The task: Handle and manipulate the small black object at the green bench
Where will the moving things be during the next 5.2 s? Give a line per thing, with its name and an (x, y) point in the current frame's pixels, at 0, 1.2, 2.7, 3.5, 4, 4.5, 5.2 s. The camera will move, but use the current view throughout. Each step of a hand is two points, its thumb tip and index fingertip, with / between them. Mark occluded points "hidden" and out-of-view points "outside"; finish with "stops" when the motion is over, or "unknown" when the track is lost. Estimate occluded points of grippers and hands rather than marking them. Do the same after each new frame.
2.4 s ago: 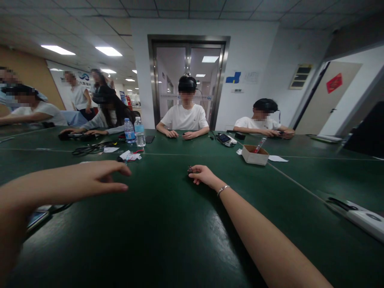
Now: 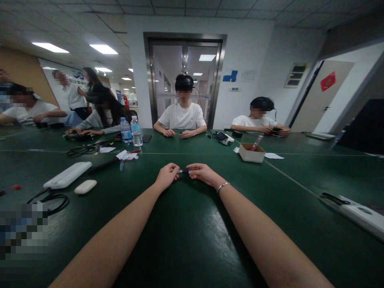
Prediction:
right hand: (189, 174)/(187, 168) (188, 173)/(187, 168) (189, 172)/(186, 168) (188, 172)/(186, 168) (189, 172)/(187, 168) (188, 168)/(188, 171) (188, 164)/(186, 165)

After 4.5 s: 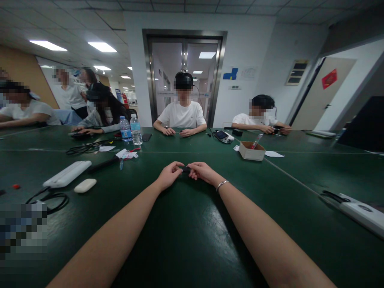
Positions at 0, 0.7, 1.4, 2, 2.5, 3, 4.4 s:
right hand: (187, 166)/(188, 170) (188, 162)/(186, 163) (187, 171)/(188, 159) (186, 167)/(184, 164) stops

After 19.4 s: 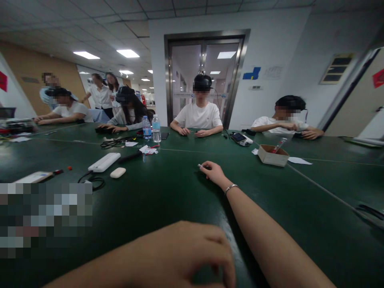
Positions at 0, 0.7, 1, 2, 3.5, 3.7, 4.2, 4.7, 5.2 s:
left hand: (211, 267)/(224, 271) (197, 163)/(198, 164) (201, 165)/(199, 166) (200, 167)/(200, 164) (199, 163)/(196, 170) (199, 163)/(197, 170) (199, 162)/(196, 171) (199, 165)/(198, 168) (200, 165)/(199, 165)

